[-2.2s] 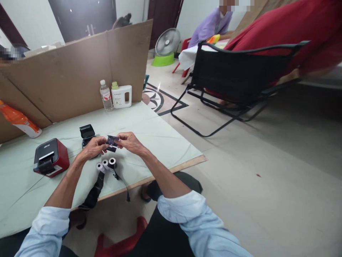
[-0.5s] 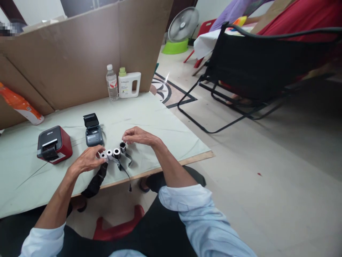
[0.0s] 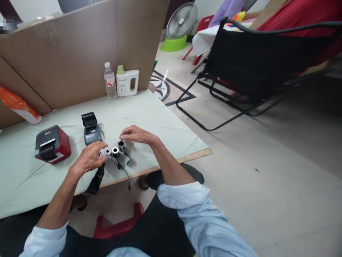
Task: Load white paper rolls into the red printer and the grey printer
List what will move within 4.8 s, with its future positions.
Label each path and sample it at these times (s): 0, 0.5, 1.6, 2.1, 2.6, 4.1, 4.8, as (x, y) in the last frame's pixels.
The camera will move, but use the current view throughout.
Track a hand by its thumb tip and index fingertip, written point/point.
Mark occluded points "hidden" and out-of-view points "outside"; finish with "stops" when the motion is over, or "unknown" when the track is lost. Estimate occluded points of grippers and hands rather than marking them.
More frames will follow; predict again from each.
small grey printer: (92, 131) (92, 131) (92, 131) (92, 131) (92, 131) (87, 139) (88, 139)
small white paper roll: (108, 153) (107, 153) (94, 149) (87, 134) (87, 134) hidden hidden
left hand: (105, 157)/(108, 148) (105, 156)/(109, 152) (96, 152)/(96, 145) (85, 137)/(87, 133) (87, 136)/(90, 132) (87, 144)/(90, 134) (93, 149)/(90, 136)
right hand: (120, 140)/(122, 141) (120, 140)/(120, 140) (105, 150)/(101, 153) (94, 135)/(90, 137) (93, 136)/(91, 137) (92, 143)/(95, 145) (94, 142)/(93, 143)

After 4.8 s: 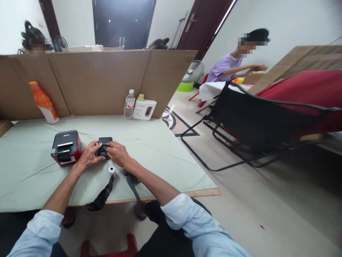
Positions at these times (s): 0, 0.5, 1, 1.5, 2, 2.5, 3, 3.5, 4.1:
small grey printer: (105, 147) (104, 147) (105, 146) (105, 146) (130, 141) (134, 145) stops
left hand: (104, 158)/(103, 145) (104, 158)/(103, 144) (103, 157)/(102, 144) (101, 157)/(102, 140) (127, 151)/(128, 136) (119, 149)/(120, 141) (113, 168)/(114, 164) (98, 165)/(97, 157) (58, 152)/(59, 152)
right hand: (107, 152)/(105, 152) (109, 153)/(106, 150) (112, 153)/(108, 148) (112, 150)/(108, 143) (138, 145)/(134, 140) (148, 146)/(144, 144) (145, 148)/(140, 148) (144, 151)/(139, 151) (89, 164)/(90, 146)

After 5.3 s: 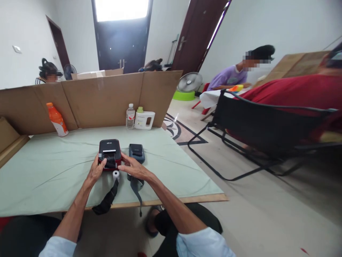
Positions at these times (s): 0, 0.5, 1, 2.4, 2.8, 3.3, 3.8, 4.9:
left hand: (106, 158)/(105, 152) (102, 164)/(102, 155) (102, 163)/(102, 155) (103, 181)/(99, 168) (104, 186)/(101, 173) (100, 166)/(101, 157) stops
right hand: (117, 167)/(113, 153) (120, 165)/(115, 153) (120, 163)/(116, 152) (145, 174)/(147, 163) (147, 183)/(149, 172) (147, 175)/(148, 165) (117, 163)/(114, 154) (118, 165)/(114, 154)

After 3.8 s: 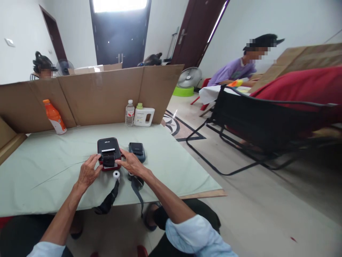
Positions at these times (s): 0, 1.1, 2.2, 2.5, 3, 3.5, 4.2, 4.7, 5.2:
black paper roll with tail: hidden hidden (109, 153) (110, 155) (104, 141) (76, 159) (70, 171) (89, 168) (150, 169)
left hand: (102, 164)/(102, 155) (101, 164)/(101, 156) (102, 162)/(105, 151) (105, 156)/(109, 154) (109, 147)/(109, 146) (74, 158)/(80, 155) (65, 173)/(73, 166) (83, 167)/(94, 165) (144, 167)/(152, 167)
right hand: (117, 161)/(114, 152) (117, 162)/(113, 151) (118, 162)/(114, 149) (116, 158)/(111, 147) (102, 132)/(103, 136) (87, 171)/(85, 173) (133, 157)/(127, 158) (148, 153)/(144, 153) (155, 153)/(151, 156)

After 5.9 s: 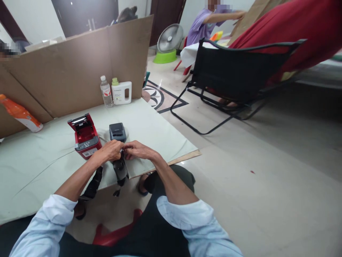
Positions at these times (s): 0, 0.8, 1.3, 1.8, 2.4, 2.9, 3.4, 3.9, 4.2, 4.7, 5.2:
white paper roll with black tail: hidden (100, 162) (90, 160) (87, 164) (85, 172) (84, 171) (83, 176) (81, 183) (83, 176) (82, 185) (82, 187)
left hand: (117, 153)/(122, 153) (95, 166)/(103, 162) (85, 163)/(91, 160) (83, 169)/(87, 161) (83, 180)/(93, 160) (84, 181)/(90, 157) (81, 187)/(87, 162) (79, 185)/(93, 170) (84, 186)/(89, 161) (81, 188)/(96, 170) (84, 197)/(85, 169)
right hand: (125, 154)/(121, 153) (123, 148)/(123, 149) (110, 148)/(109, 147) (89, 160)/(89, 163) (86, 172)/(91, 173) (83, 171)/(91, 173) (84, 173)/(88, 177) (81, 175)/(86, 176) (85, 173)/(88, 175) (83, 178)/(87, 178) (83, 184)/(88, 184)

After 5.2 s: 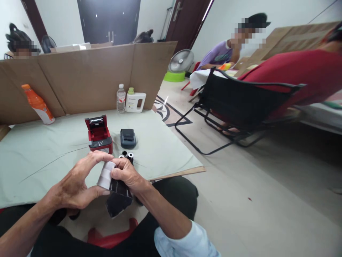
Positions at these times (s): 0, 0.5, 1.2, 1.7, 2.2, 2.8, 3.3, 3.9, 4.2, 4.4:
white paper roll with black tail: (106, 176) (104, 157) (100, 136) (100, 138) (100, 142) (101, 147) (101, 147) hidden hidden hidden
left hand: (106, 187)/(112, 160) (99, 167)/(105, 159) (93, 137)/(98, 135) (93, 138)/(98, 136) (88, 126)/(85, 115) (91, 145)/(93, 136) (92, 151)/(94, 139) stops
right hand: (110, 172)/(107, 176) (104, 156)/(102, 160) (103, 148)/(102, 152) (102, 148)/(102, 151) (100, 151)/(99, 154) (101, 154)/(100, 159) (101, 156)/(101, 162) (107, 149)/(105, 136) stops

